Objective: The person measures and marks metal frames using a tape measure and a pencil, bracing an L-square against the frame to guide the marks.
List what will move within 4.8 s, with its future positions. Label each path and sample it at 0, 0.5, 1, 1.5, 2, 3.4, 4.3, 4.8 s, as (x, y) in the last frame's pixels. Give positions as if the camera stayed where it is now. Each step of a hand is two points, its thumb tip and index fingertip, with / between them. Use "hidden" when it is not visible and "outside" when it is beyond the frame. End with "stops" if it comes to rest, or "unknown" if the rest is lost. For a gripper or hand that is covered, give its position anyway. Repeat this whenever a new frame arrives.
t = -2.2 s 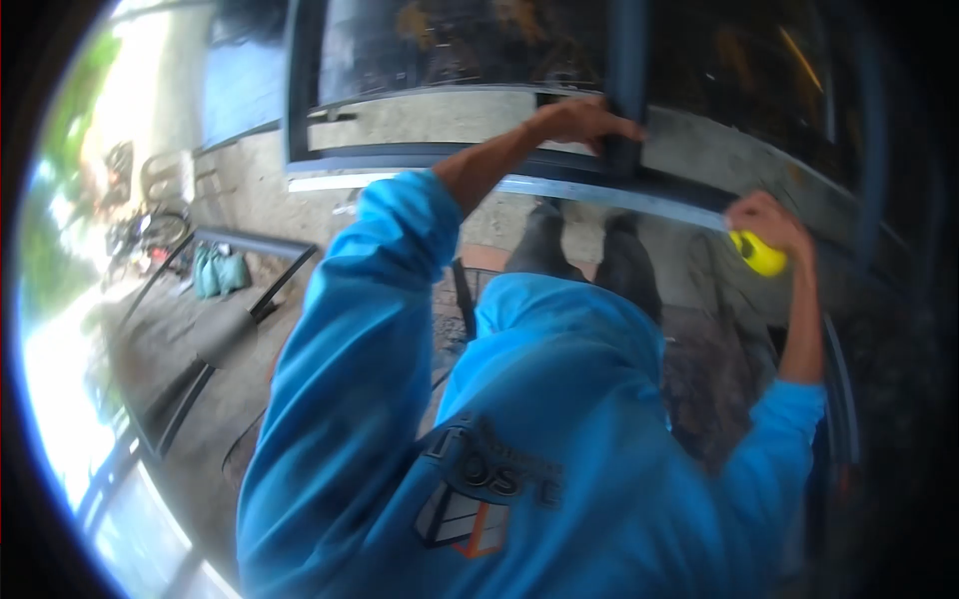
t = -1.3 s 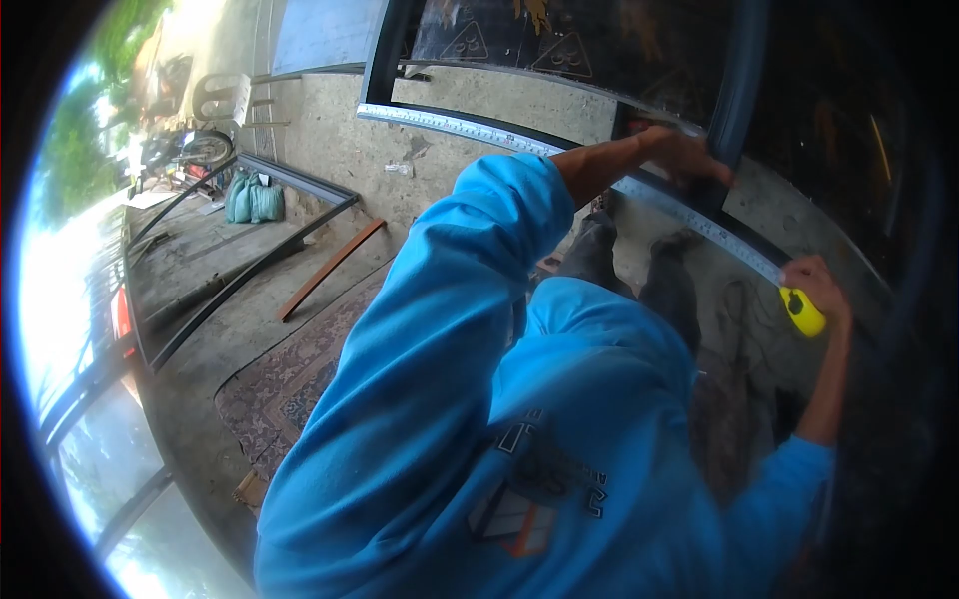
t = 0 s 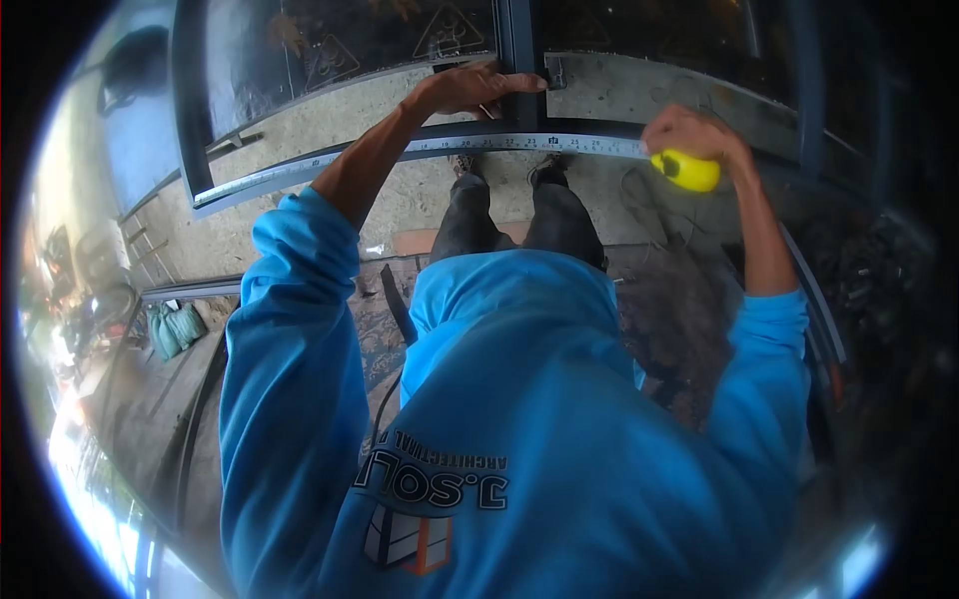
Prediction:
yellow tape measure: (686, 169) (685, 168) (765, 265) (703, 24) outside stops
yellow pencil: outside outside outside outside outside (579, 142) (577, 140) (603, 140)
left hand: (545, 89)/(524, 83) (541, 86)/(518, 82) (537, 87)/(512, 76) (541, 84)/(507, 79) (548, 85)/(517, 81) (542, 89)/(514, 103) stops
right hand: (650, 151)/(651, 150) (648, 146)/(647, 147) (733, 248)/(719, 225) outside outside (535, 139)/(537, 139) (536, 138)/(536, 138) (566, 133)/(561, 135)

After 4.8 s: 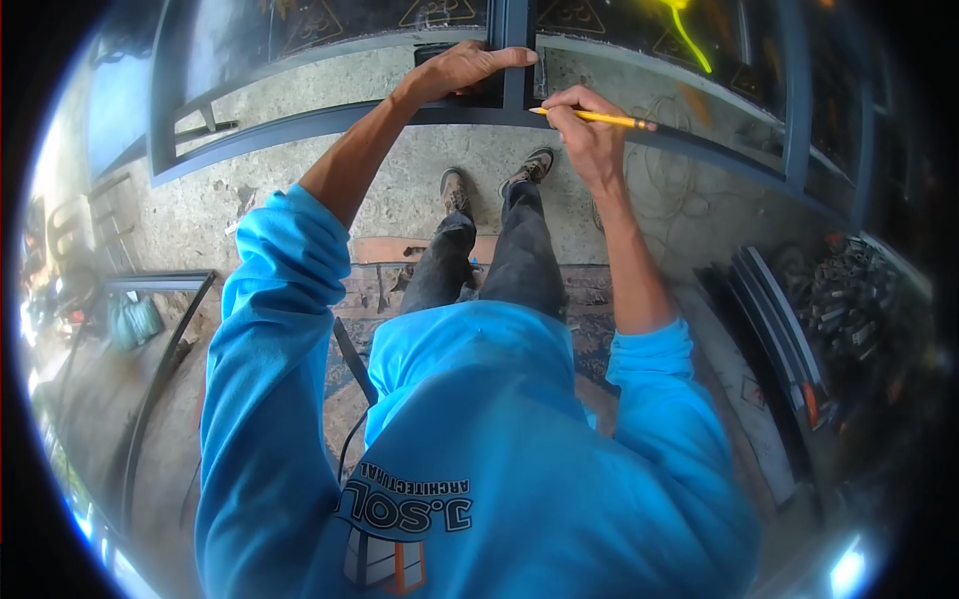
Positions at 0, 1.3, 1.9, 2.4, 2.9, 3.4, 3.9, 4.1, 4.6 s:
yellow pencil: (595, 117) (760, 92) (753, 55) (737, 5) (745, 36) (736, 209) (505, 234) (512, 236) (560, 230)
metal combination square: outside outside outside outside outside (747, 110) (489, 141) stops
left hand: (532, 63)/(498, 86) (523, 57)/(511, 74) (433, 81)/(412, 64) (408, 197)/(391, 187) (437, 146)/(427, 125) (474, 186)/(453, 96) (442, 168)/(498, 121) stops
right hand: (554, 106)/(549, 108) (744, 78)/(728, 86) (733, 50)/(739, 60) (711, 1)/(720, 14) (732, 33)/(742, 43) (703, 198)/(709, 186) (486, 230)/(492, 215) (494, 229)/(499, 216) (546, 202)/(536, 202)

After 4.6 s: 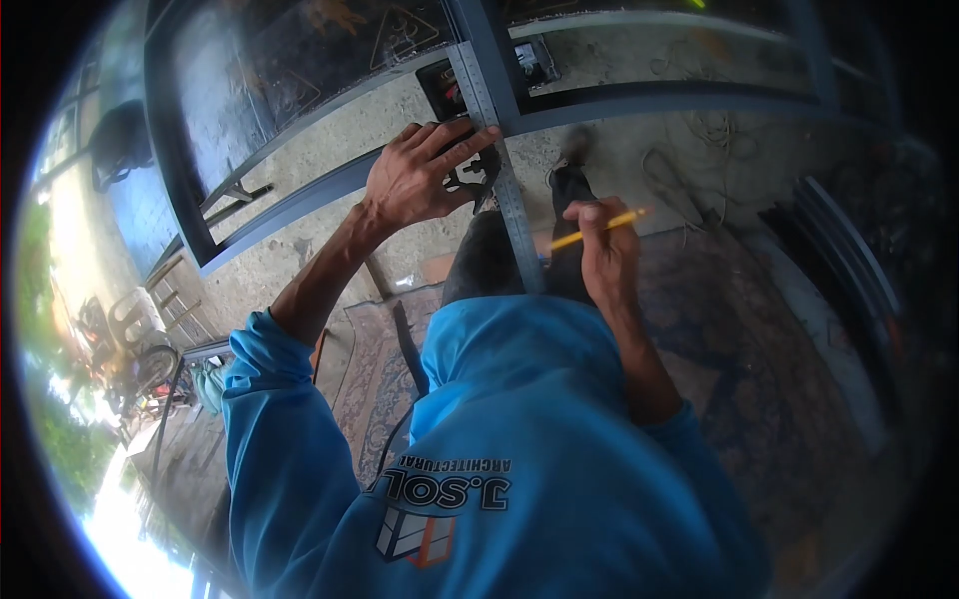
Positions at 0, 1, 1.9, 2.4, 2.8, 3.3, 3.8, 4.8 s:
yellow pencil: (596, 229) (553, 172) (560, 216) (602, 194) (570, 187) (566, 187) (580, 171) outside
metal combination square: (496, 165) (497, 167) (526, 161) (520, 159) (517, 156) (517, 157) (517, 157) outside
left hand: (464, 189)/(497, 132) (466, 185)/(496, 132) (479, 178)/(507, 126) (475, 175)/(508, 128) (475, 172)/(505, 127) (472, 174)/(505, 127) (470, 170)/(504, 127) (349, 189)/(347, 174)
right hand: (571, 207)/(564, 207) (534, 158)/(526, 143) (537, 202)/(537, 203) (580, 170)/(580, 151) (553, 162)/(555, 145) (547, 168)/(549, 150) (559, 153)/(555, 138) outside

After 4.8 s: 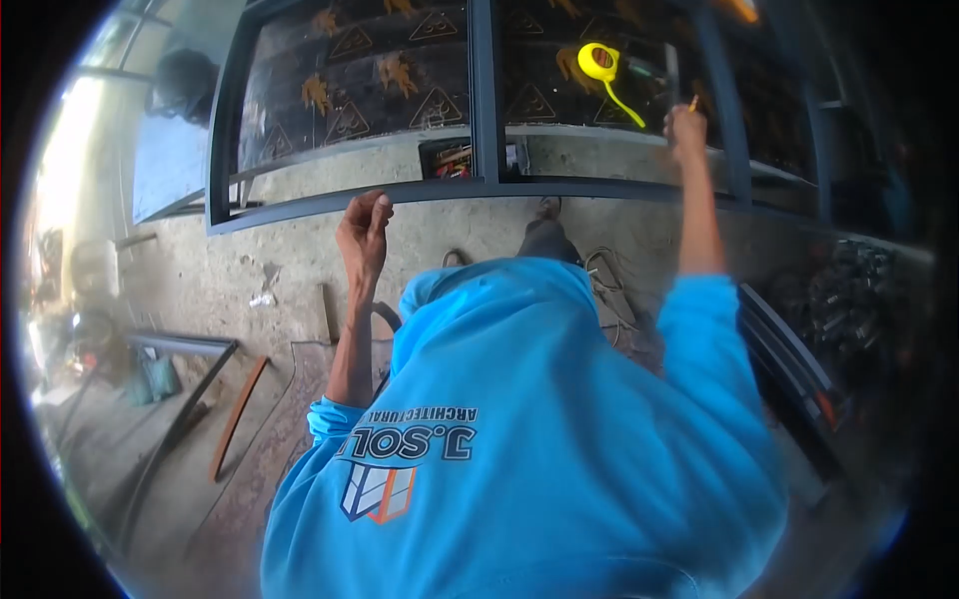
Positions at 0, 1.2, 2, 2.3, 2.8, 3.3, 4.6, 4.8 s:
yellow tape measure: (598, 61) (598, 61) (598, 61) (598, 61) (598, 61) (598, 61) (734, 193) (737, 248)
yellow pencil: (694, 105) (705, 70) stops
metal combination square: (671, 82) (662, 49) stops
left hand: (387, 194)/(383, 187) (468, 177)/(466, 172) (469, 177)/(469, 178) (470, 175)/(470, 176) (456, 183)/(452, 188) (640, 150)/(630, 145) (753, 215)/(724, 161) (729, 234)/(717, 210)
right hand: (668, 106)/(664, 110) (547, 74)/(549, 49) (513, 174)/(505, 175) (512, 173)/(506, 174) (578, 160)/(580, 154) (788, 200)/(785, 197) (738, 174)/(703, 174) (728, 225)/(692, 199)

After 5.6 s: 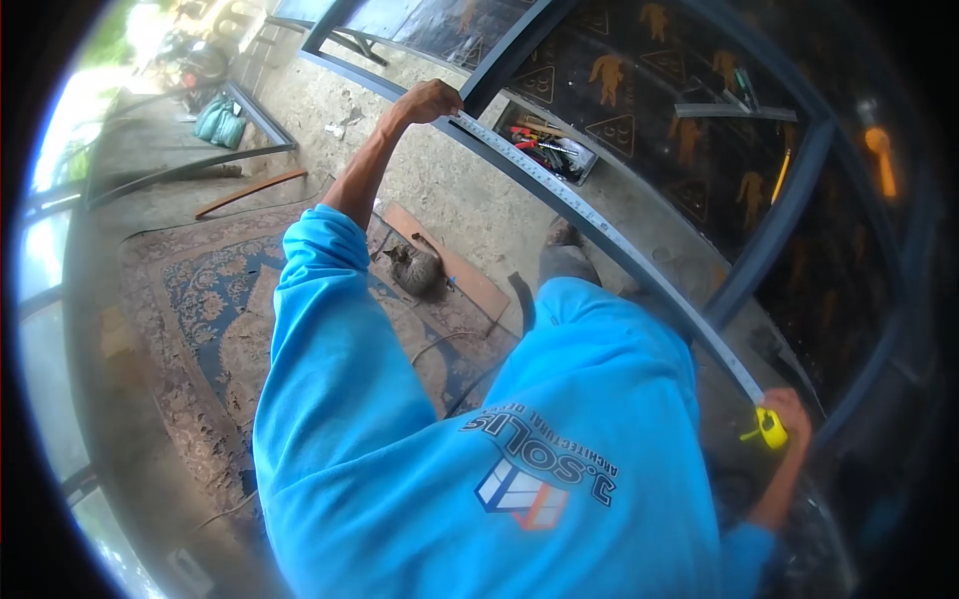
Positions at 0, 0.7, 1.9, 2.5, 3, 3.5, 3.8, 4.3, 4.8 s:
yellow tape measure: (770, 427) (772, 412) (749, 411) (750, 414) (752, 403) (732, 405) stops
right hand: (763, 403)/(763, 402) (763, 386)/(762, 391) (750, 385)/(750, 388) (749, 384)/(750, 386) (747, 374)/(748, 375) stops

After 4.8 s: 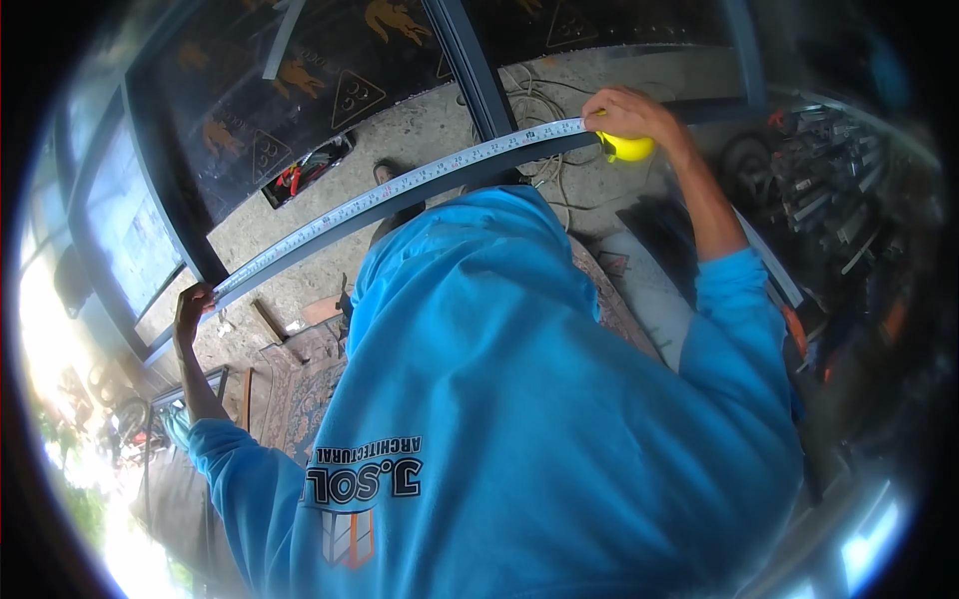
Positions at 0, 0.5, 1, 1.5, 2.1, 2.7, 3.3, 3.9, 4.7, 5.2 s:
yellow tape measure: (626, 145) (625, 144) (626, 145) (625, 145) (625, 144) (625, 144) (625, 144) (399, 262) (465, 281) (482, 327)
left hand: (209, 292)/(213, 291) (208, 292)/(212, 291) (208, 291)/(212, 290) (210, 292)/(213, 289) (210, 291)/(212, 291) (209, 292)/(212, 291) (208, 291)/(212, 290) (345, 167)/(315, 112) (481, 234)/(477, 232) (444, 305)/(461, 307)
right hand: (589, 124)/(589, 118) (587, 123)/(590, 119) (588, 121)/(593, 117) (587, 121)/(592, 117) (589, 122)/(591, 119) (589, 122)/(591, 118) (586, 125)/(588, 121) (390, 211)/(385, 203) (675, 87)/(667, 71) outside

